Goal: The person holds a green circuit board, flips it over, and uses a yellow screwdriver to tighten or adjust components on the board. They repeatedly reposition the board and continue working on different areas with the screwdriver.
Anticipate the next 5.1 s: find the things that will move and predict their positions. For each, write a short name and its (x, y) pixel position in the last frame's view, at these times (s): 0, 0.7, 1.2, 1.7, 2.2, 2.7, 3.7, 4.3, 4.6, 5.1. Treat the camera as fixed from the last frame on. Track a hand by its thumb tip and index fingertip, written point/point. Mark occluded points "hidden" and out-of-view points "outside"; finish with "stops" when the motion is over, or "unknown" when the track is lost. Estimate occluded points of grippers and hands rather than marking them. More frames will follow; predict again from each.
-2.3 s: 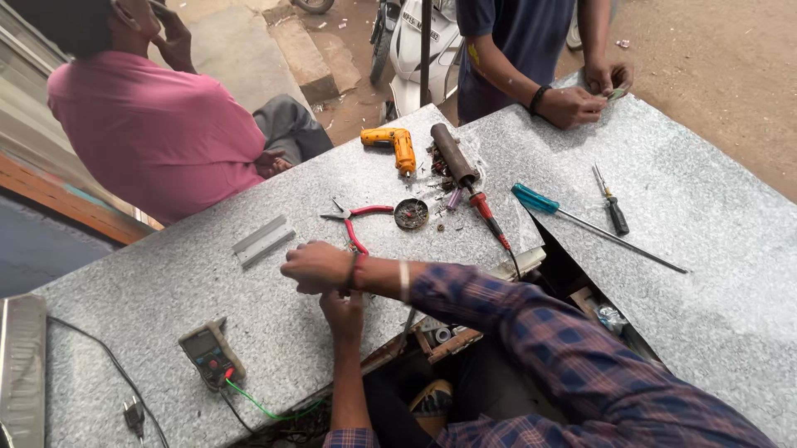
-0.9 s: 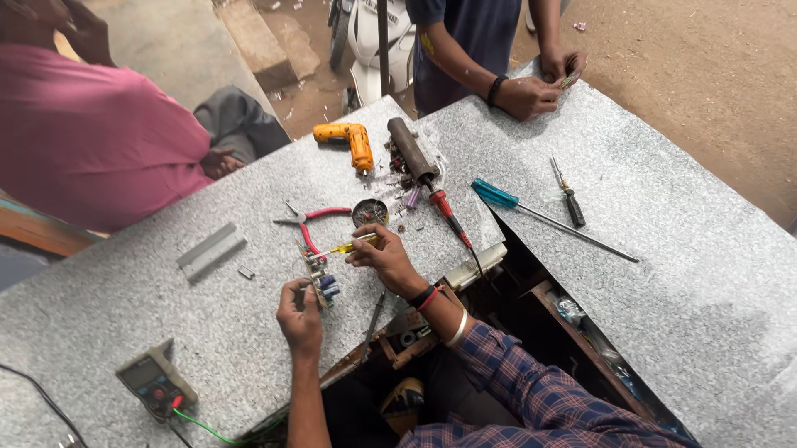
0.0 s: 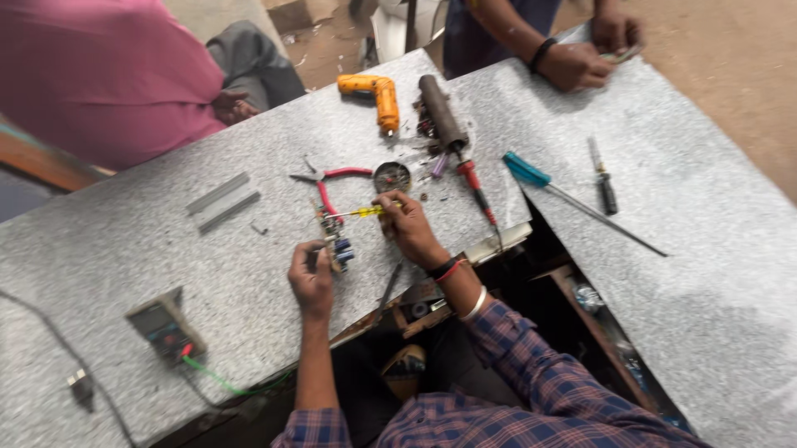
yellow screwdriver: (365, 212) (362, 217) (363, 225) (364, 224) (367, 224) (377, 224) (383, 227) (370, 232) stops
right hand: (382, 197)/(373, 201) (380, 209)/(370, 211) (368, 225)/(369, 220) (368, 229)/(368, 220) (371, 217)/(368, 217) (381, 220)/(380, 217) (385, 224)/(386, 223) (368, 230)/(369, 229) stops

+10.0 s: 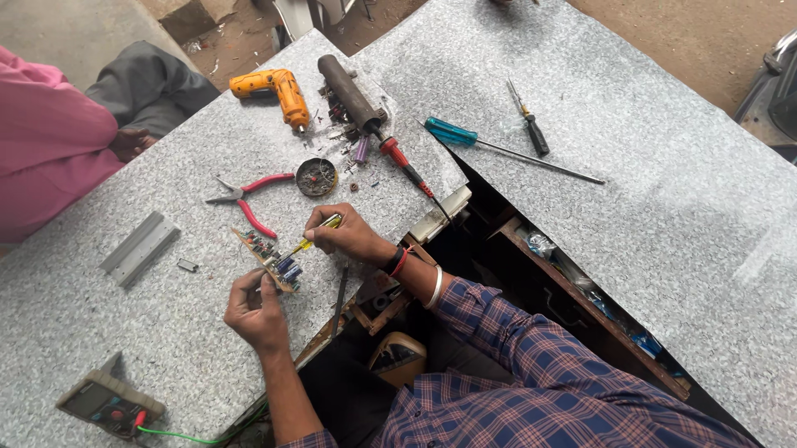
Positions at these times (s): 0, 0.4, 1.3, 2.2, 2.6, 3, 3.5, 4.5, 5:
circuit board with capacitors: (269, 260) (274, 259) (282, 253) (293, 242) (293, 246) (289, 246) (286, 246) (256, 264) (257, 269)
yellow screwdriver: (309, 241) (314, 240) (316, 233) (338, 224) (334, 227) (333, 228) (329, 231) (296, 256) (297, 263)
left hand: (268, 277)/(264, 272) (275, 275)/(271, 271) (276, 264)/(275, 261) (294, 255)/(291, 253) (292, 258)/(289, 256) (290, 259)/(287, 258) (285, 261)/(284, 258) (252, 284)/(250, 281) (257, 287)/(255, 289)
right hand: (308, 235)/(311, 238) (312, 235)/(316, 237) (315, 227)/(318, 229) (336, 214)/(343, 218) (334, 220)/(342, 222) (333, 224)/(338, 224) (332, 230)/(334, 227) (305, 260)/(297, 252) (307, 272)/(293, 262)

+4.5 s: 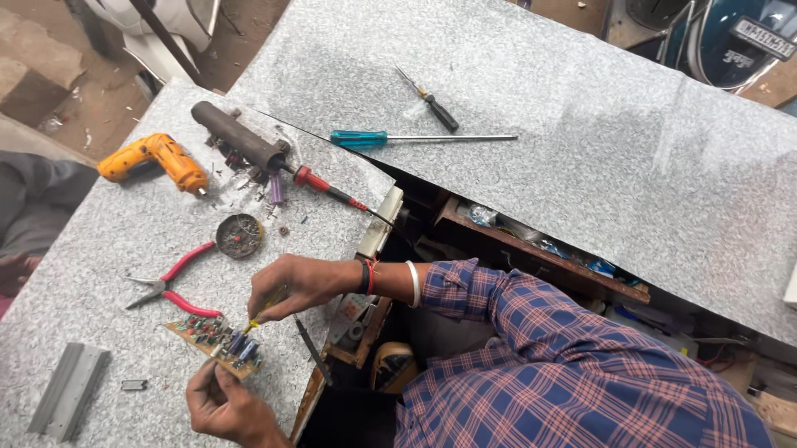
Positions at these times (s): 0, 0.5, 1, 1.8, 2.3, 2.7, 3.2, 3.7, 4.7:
circuit board with capacitors: (217, 343) (220, 348) (217, 355) (217, 346) (232, 340) (229, 342) (219, 345) (256, 316) (212, 351)
yellow screwdriver: (255, 321) (259, 327) (254, 328) (257, 324) (264, 324) (271, 316) (258, 324) (285, 291) (243, 331)
left hand: (222, 365)/(218, 362) (228, 367)/(226, 370) (224, 374)/(223, 379) (224, 366)/(221, 369) (238, 362)/(232, 359) (236, 365)/(232, 363) (224, 365)/(221, 365) (251, 328)/(249, 327) (209, 375)/(208, 372)
right hand: (267, 320)/(254, 317) (273, 332)/(255, 328) (265, 337)/(252, 331) (266, 336)/(253, 330) (273, 325)/(264, 321) (277, 331)/(263, 327) (267, 335)/(255, 328) (288, 301)/(283, 294) (250, 338)/(240, 332)

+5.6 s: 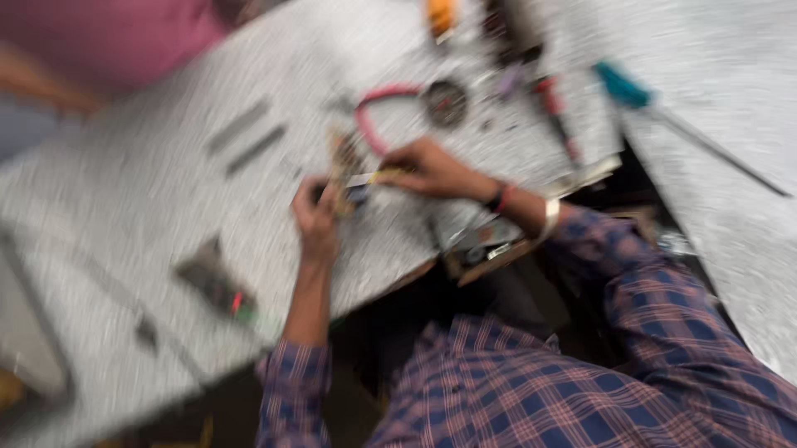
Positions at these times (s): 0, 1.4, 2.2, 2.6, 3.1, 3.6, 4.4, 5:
circuit board with capacitors: (347, 172) (357, 141) (360, 147) (356, 151) (366, 145) stops
yellow screwdriver: (380, 175) (399, 153) (441, 199) (411, 164) (415, 146) (416, 146) (417, 150) (410, 151)
left hand: (332, 186)/(335, 187) (346, 159)/(349, 158) (349, 168)/(350, 166) (345, 171)/(347, 169) (355, 163)/(356, 162) (362, 159)/(362, 158) stops
right hand: (382, 182)/(383, 175) (396, 158)/(402, 150) (440, 204)/(449, 190) (416, 173)/(416, 158) (421, 143)/(421, 140) (419, 147)/(419, 141) (419, 155)/(421, 146) (410, 152)/(413, 147)

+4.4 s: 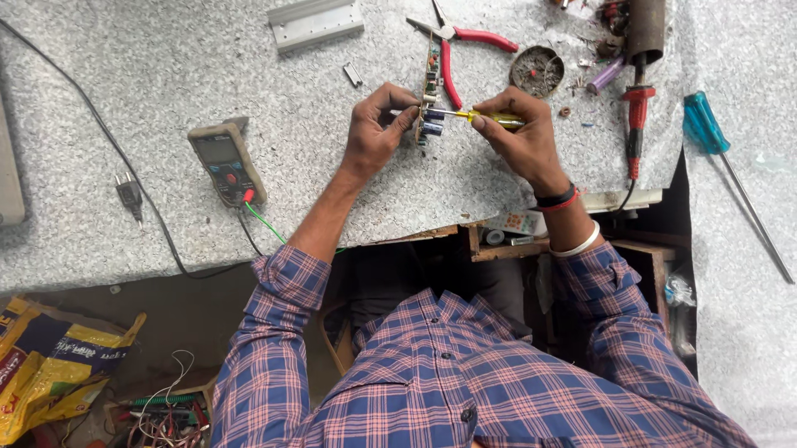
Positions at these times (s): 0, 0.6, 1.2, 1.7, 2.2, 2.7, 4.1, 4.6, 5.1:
circuit board with capacitors: (428, 97) (427, 91) (428, 96) (422, 97) (420, 104) (417, 110) (407, 120) (414, 122) (424, 115)
yellow screwdriver: (474, 116) (468, 113) (468, 115) (464, 114) (464, 115) (467, 114) (455, 128) (463, 129) (478, 123)
left hand: (419, 112)/(416, 108) (417, 108)/(413, 108) (415, 110)/(414, 110) (408, 112)/(406, 111) (408, 112)/(404, 113) (407, 115)/(401, 112) (396, 130)/(394, 127) (410, 135)/(405, 131) (424, 129)/(419, 127)
right hand: (475, 121)/(479, 113) (469, 114)/(471, 111) (471, 114)/(476, 124) (477, 101)/(479, 116) (463, 115)/(469, 106) (473, 119)/(489, 77) (462, 137)/(464, 118) (473, 134)/(477, 123) (485, 126)/(489, 116)

